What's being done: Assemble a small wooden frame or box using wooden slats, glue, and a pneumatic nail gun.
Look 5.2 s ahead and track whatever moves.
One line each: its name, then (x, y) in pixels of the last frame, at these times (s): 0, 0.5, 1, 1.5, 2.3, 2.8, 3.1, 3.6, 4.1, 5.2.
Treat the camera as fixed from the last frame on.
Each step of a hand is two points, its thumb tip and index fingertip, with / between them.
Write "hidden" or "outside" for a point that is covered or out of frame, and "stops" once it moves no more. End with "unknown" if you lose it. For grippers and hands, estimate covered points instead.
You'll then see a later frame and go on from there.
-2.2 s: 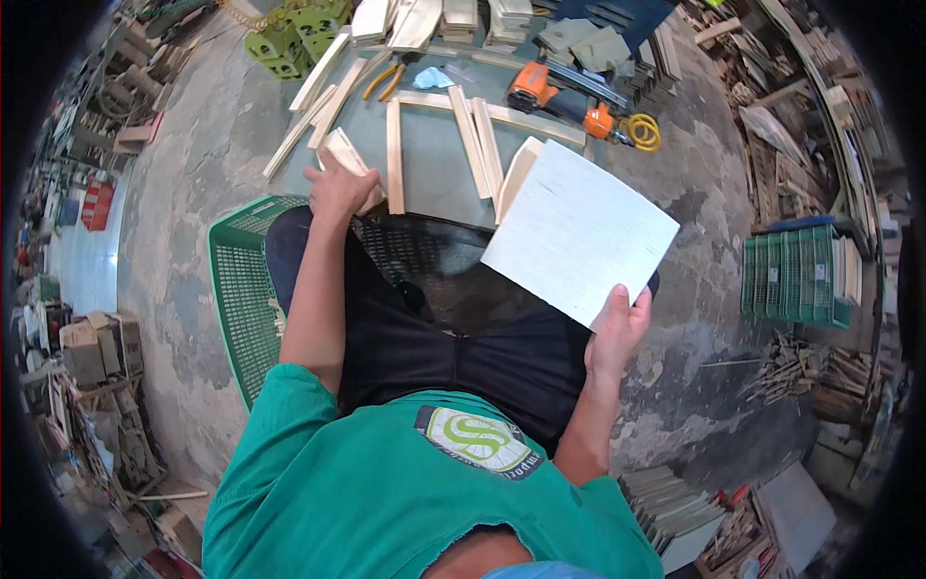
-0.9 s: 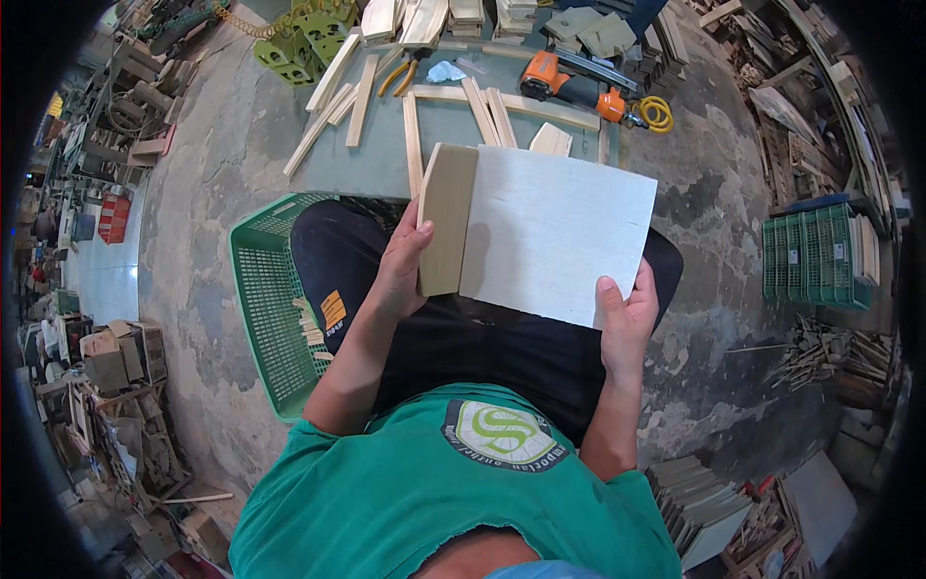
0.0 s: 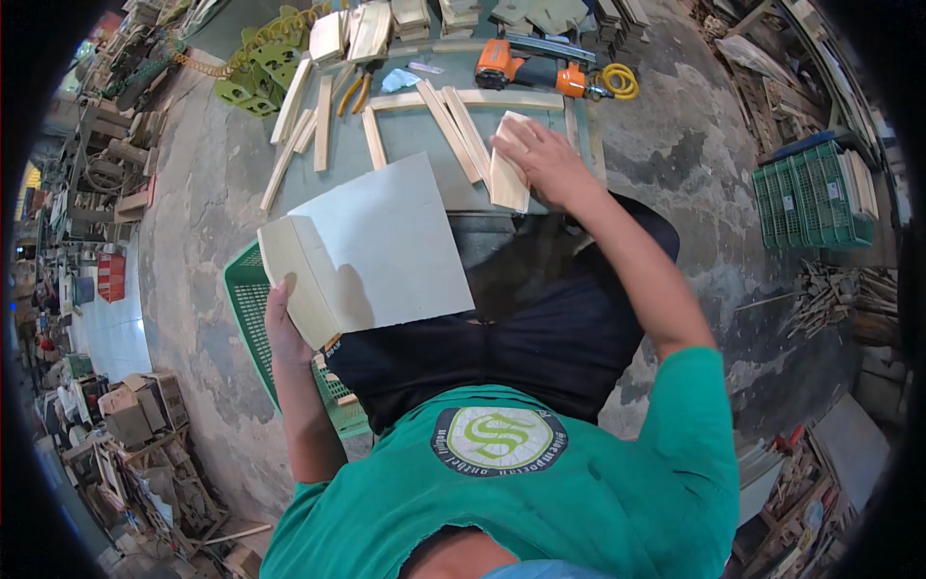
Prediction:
square white plywood panel: (382, 243) (401, 224) (438, 227) (440, 232) (365, 252) (348, 255) (334, 250) (356, 247) (404, 221) (504, 160)
tapered wooden side piece: (298, 279) (319, 259) (348, 249) (351, 252) (285, 291) (281, 301) (277, 293) (286, 285) (329, 250) (439, 156)
tapered wooden side piece: (511, 162) (547, 166) (545, 222) (542, 229) (442, 236) (407, 236) (388, 232) (417, 230) (481, 206) (570, 153)
thin wooden slat: (469, 135) (469, 135) (469, 135) (469, 135) (465, 132) (412, 147) (465, 127) (503, 109) stops
thin wooden slat: (449, 132) (449, 132) (449, 132) (449, 132) (449, 132) (393, 151) (399, 131) stops
left hand: (279, 282)/(304, 256) (311, 257)/(316, 225) (348, 248)/(352, 212) (358, 253)/(354, 215) (275, 295)/(284, 266) (262, 307)/(282, 278) (250, 299)/(272, 270) (262, 289)/(289, 259) (316, 242)/(330, 222) (442, 147)/(440, 140)
right hand: (530, 160)/(507, 133) (553, 186)/(533, 145) (534, 222)/(526, 186) (527, 224)/(524, 189) (469, 141)/(483, 126) (406, 156)/(405, 136) (477, 129)/(474, 121) (514, 112)/(517, 112) (523, 109)/(529, 98) (569, 165)/(578, 151)

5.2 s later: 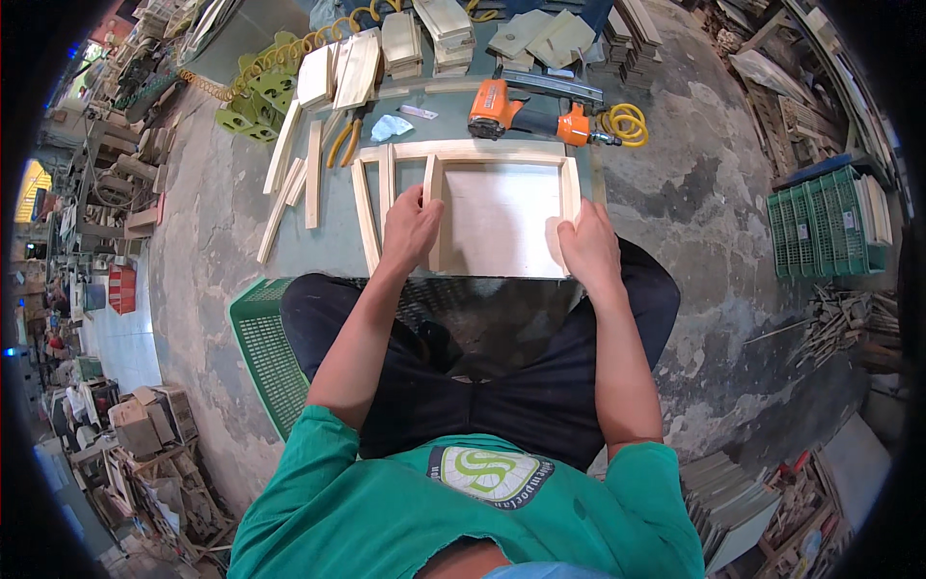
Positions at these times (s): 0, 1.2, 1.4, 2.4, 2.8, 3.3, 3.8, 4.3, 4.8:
left hand: (435, 203)/(435, 192) (440, 178)/(433, 174) (442, 177)/(435, 172) (441, 175)/(430, 179) (442, 174)/(430, 176) (442, 175)/(431, 177) (441, 176)/(432, 174) (474, 164)/(474, 147) (495, 177)/(495, 163)
right hand: (570, 223)/(580, 204) (536, 235)/(554, 195) (561, 213)/(583, 178) (568, 171)/(566, 162) (509, 274)/(501, 248) (510, 272)/(502, 252) (509, 271)/(498, 249) (509, 275)/(499, 254) (507, 276)/(497, 264)

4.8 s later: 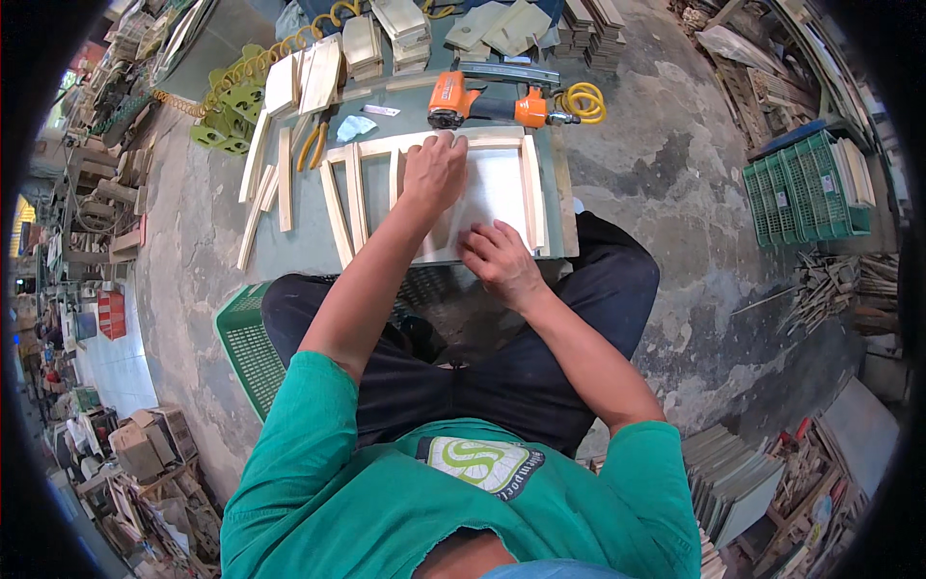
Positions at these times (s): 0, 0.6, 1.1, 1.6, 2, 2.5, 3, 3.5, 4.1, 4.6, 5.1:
square white plywood panel: (477, 195) (465, 195) (464, 197) (464, 198) (465, 196) (464, 195) (457, 194) (463, 204) stops
thin wooden slat: (356, 200) (356, 200) (356, 200) (356, 200) (356, 200) (356, 200) (356, 200) (355, 205) (390, 280) (460, 265) (464, 258)
left hand: (459, 166)/(457, 152) (489, 261)/(495, 226) (491, 263)/(501, 233) (495, 262)/(501, 235) (495, 261)/(504, 232) (488, 250)/(493, 226) (483, 255)/(493, 230) (366, 188)/(347, 181) (353, 255)/(357, 251) (400, 267)/(404, 271) (403, 267)/(404, 265)
right hand: (477, 261)/(466, 250) (518, 185)/(546, 151) (526, 160)/(528, 145) (526, 161)/(530, 146) (529, 160)/(531, 142) (496, 252)/(489, 223) (487, 255)/(482, 238) (469, 286)/(463, 275) (450, 312)/(454, 288) (529, 249)/(540, 254) (528, 243)/(537, 253)

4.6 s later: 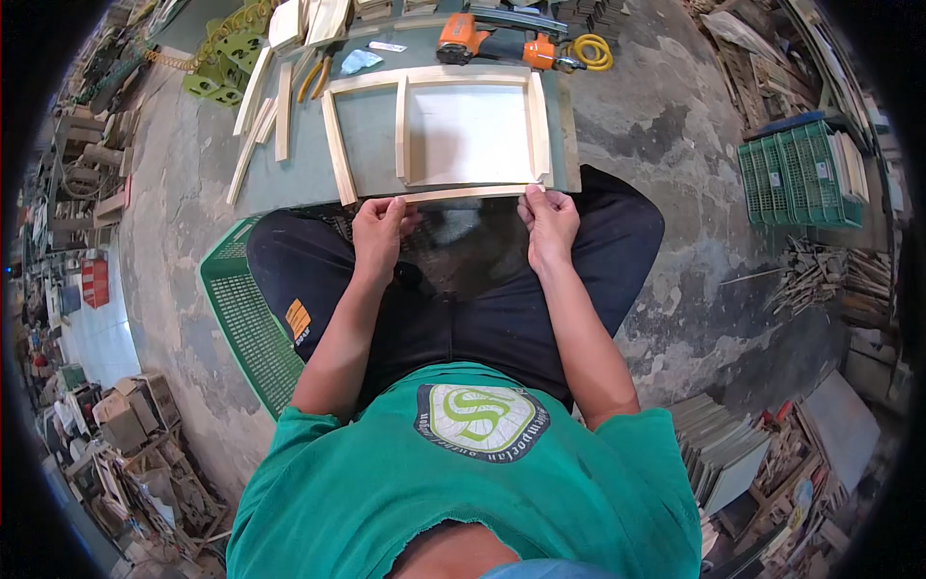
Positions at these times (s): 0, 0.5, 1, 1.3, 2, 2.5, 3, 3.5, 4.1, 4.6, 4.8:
tapered wooden side piece: (404, 129) (404, 129) (404, 129) (407, 126) (404, 128) (405, 126) (414, 122) (425, 130) (418, 129) (403, 126) (403, 124)
thin wooden slat: (463, 193) (466, 186) (463, 183) (481, 184) (482, 186) (480, 185) (468, 182) (477, 184) stops
right hand: (532, 185)/(541, 192) (530, 179)/(538, 190) (487, 169)/(492, 178) (406, 167)/(424, 160) (406, 168)/(421, 164) (406, 167)/(420, 165) (432, 94)/(419, 68) (431, 84)/(422, 82) (430, 83)/(409, 72) (409, 169)/(423, 167) (406, 170)/(420, 166)

